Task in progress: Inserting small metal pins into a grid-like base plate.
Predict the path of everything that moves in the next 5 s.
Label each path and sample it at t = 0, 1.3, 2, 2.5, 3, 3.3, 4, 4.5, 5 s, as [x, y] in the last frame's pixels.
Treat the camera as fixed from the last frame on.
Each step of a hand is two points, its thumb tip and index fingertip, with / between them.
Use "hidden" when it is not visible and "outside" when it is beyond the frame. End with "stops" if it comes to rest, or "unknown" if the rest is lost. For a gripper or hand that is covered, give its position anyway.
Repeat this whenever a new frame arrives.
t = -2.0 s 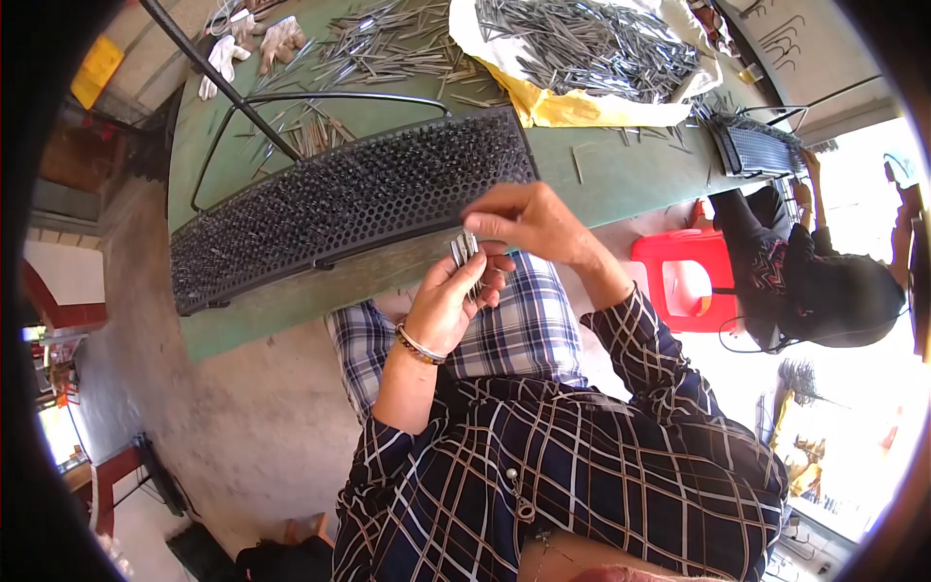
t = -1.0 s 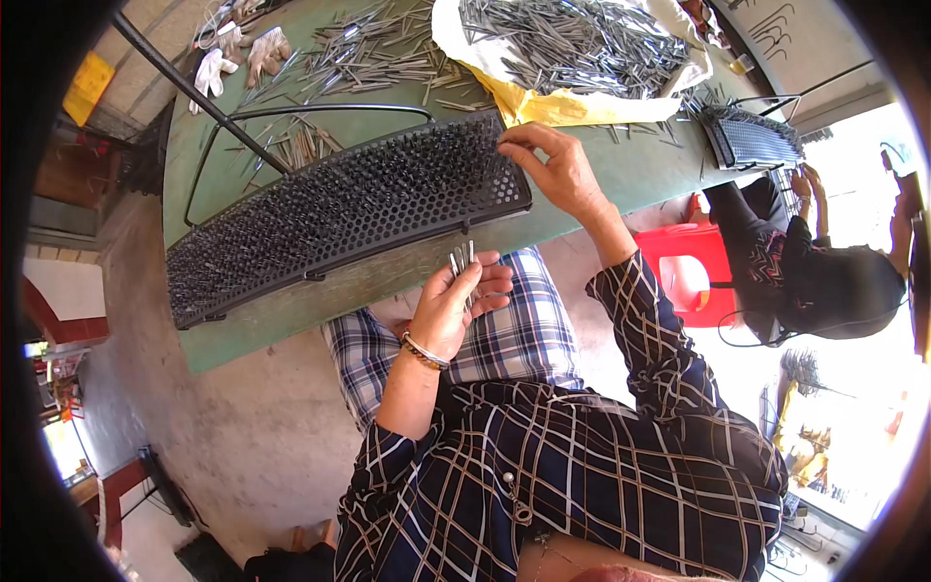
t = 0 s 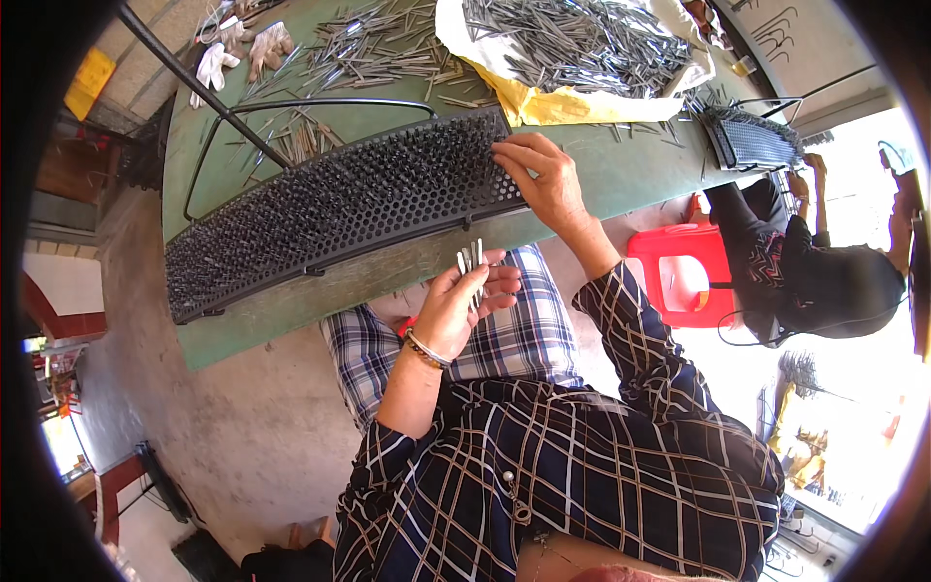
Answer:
small bunch of metal pins: [471, 268] hidden [465, 274] [465, 268] [430, 269] [422, 273] [397, 294] stops
pinch of thin metal pins: hidden hidden hidden hidden [454, 247] [441, 254] [352, 196] [353, 202] hidden
right hand: [505, 160]/[501, 147] [500, 153]/[496, 141] [485, 207]/[484, 197] [481, 249]/[480, 248] [464, 249]/[464, 249] [447, 258]/[449, 253] [356, 199]/[352, 186] [358, 195]/[351, 183] [361, 220]/[354, 203]

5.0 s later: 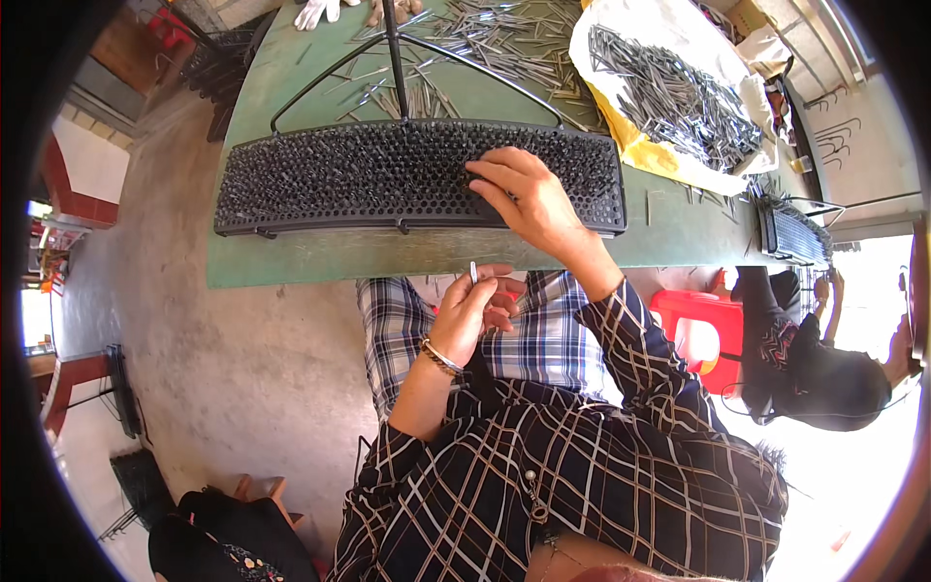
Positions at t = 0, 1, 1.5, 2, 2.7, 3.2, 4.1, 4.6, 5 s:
large handful of metal pins: hidden hidden hidden hidden hidden hidden hidden [634, 98] [636, 71]
left hand: [490, 275]/[508, 273] [504, 277]/[512, 265] [508, 281]/[515, 270] [507, 284]/[515, 273] [614, 115]/[613, 114] [631, 110]/[623, 112] [658, 128]/[632, 121] [645, 88]/[641, 89] [644, 50]/[639, 58]
right hand: [476, 195]/[474, 177] [489, 170]/[491, 159] [485, 174]/[489, 160] [476, 192]/[480, 180] [543, 291]/[542, 281] [541, 292]/[543, 276] [545, 294]/[546, 277] [539, 294]/[539, 279] [548, 293]/[550, 277]

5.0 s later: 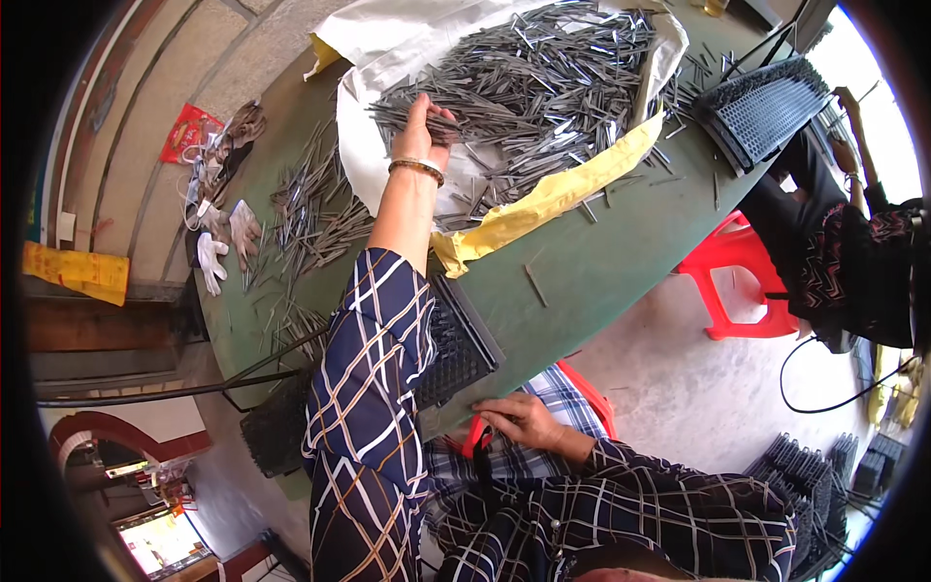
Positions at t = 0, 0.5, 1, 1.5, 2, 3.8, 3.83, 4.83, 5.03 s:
large handful of metal pins: [433, 122] [463, 126] [453, 149] [427, 172] [446, 226] [420, 460] stops
left hand: [420, 93]/[424, 106] [476, 100]/[474, 106] [466, 128]/[439, 118] [444, 148]/[435, 143] [429, 200]/[438, 205] [422, 452]/[422, 434] [423, 453]/[424, 434] [432, 452]/[431, 433] [430, 455]/[431, 436]
right hand: [490, 421]/[483, 408] [531, 120]/[487, 116] [512, 130]/[477, 127] [493, 133]/[466, 135] [469, 186]/[459, 174] [367, 397]/[355, 388] [368, 396]/[356, 388] [428, 411]/[410, 408] [370, 396]/[360, 387]

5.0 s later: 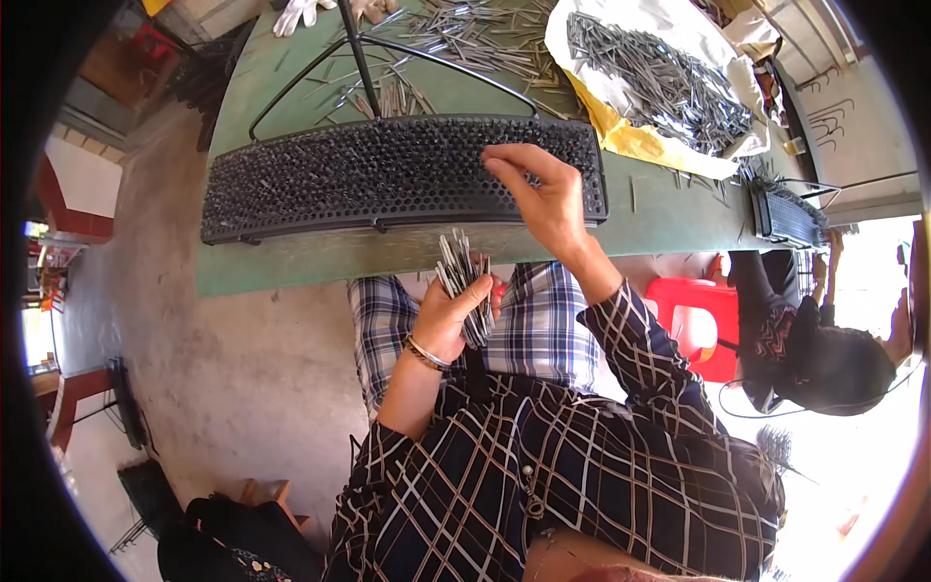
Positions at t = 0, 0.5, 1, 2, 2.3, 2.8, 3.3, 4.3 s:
large handful of metal pins: [465, 285] [456, 286] [458, 290] [436, 288] [433, 287] [422, 287] [406, 277] [395, 269]
pinch of thin metal pins: hidden hidden hidden hidden hidden [417, 197] [406, 204] [396, 217]
left hand: [486, 279]/[484, 264] [476, 278]/[475, 264] [481, 289]/[480, 265] [454, 281]/[452, 259] [453, 284]/[448, 261] [439, 276]/[436, 253] [421, 256]/[414, 237] [381, 231]/[389, 238]
right hand: [498, 168]/[494, 154] [471, 165]/[468, 151] [456, 223]/[457, 211] [431, 188]/[431, 172] [428, 213]/[436, 207] [426, 162]/[432, 163] [419, 161]/[429, 157] [403, 191]/[405, 178]

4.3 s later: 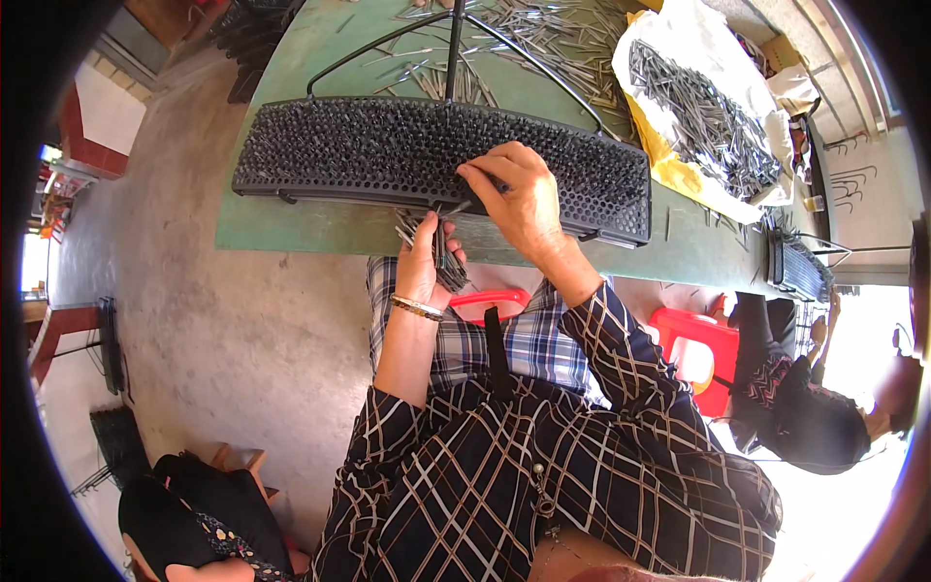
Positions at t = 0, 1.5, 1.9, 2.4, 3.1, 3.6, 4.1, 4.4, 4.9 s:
large handful of metal pins: [439, 253] [458, 265] [458, 272] [458, 271] [464, 272] [477, 279] [473, 278] [480, 276] [491, 280]
thin metal pin: hidden hidden hidden hidden [484, 234] [504, 180] hidden hidden hidden
left hand: [432, 212]/[437, 221] [463, 241]/[461, 224] [474, 253]/[472, 235] [477, 261]/[475, 230] [479, 264]/[477, 230] [500, 262]/[498, 244] [498, 262]/[495, 243] [506, 261]/[503, 246] [513, 270]/[513, 256]
right hand: [470, 177]/[474, 164] [508, 201]/[501, 186] [495, 172]/[492, 152] [484, 185]/[476, 163] [497, 216]/[492, 210] [515, 173]/[509, 157] [497, 194]/[496, 177] [513, 219]/[507, 213] [510, 174]/[511, 159]

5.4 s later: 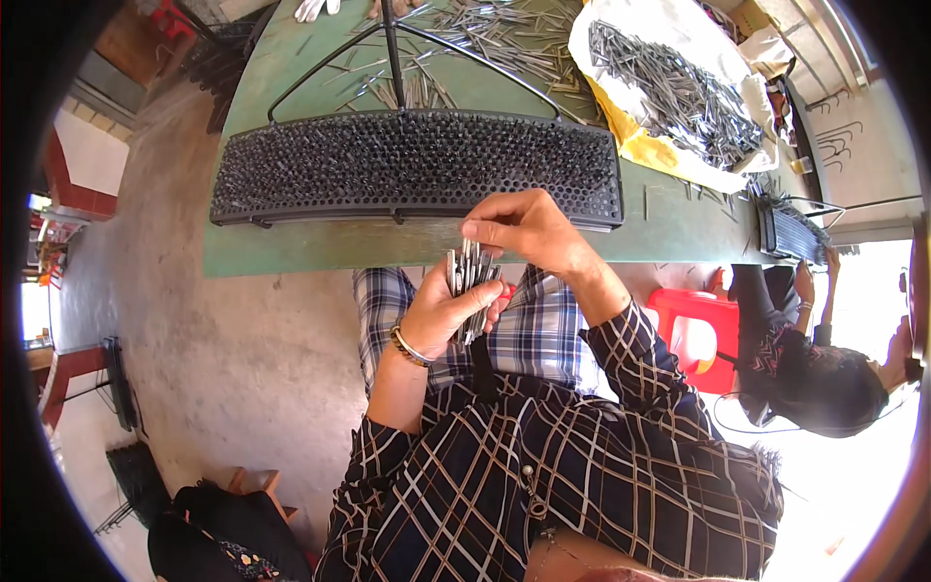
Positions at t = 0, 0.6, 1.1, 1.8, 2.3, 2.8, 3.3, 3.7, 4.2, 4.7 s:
large handful of metal pins: [471, 288] [456, 277] [451, 274] [462, 280] stops
pinch of thin metal pins: hidden [486, 213] [479, 233] [484, 169] [486, 172] [489, 175] [484, 176] [484, 178] hidden hidden
left hand: [495, 282]/[494, 255] [469, 254]/[473, 239] [472, 253]/[462, 235] [487, 267]/[478, 246] [487, 267]/[478, 247] unknown
right hand: [470, 228]/[467, 227] [495, 180]/[489, 179] [484, 209]/[484, 209] [498, 163]/[497, 154] [502, 166]/[500, 158] [503, 172]/[502, 164] [501, 173]/[501, 164] [498, 175]/[497, 164] [487, 184]/[485, 170] [492, 185]/[492, 170]

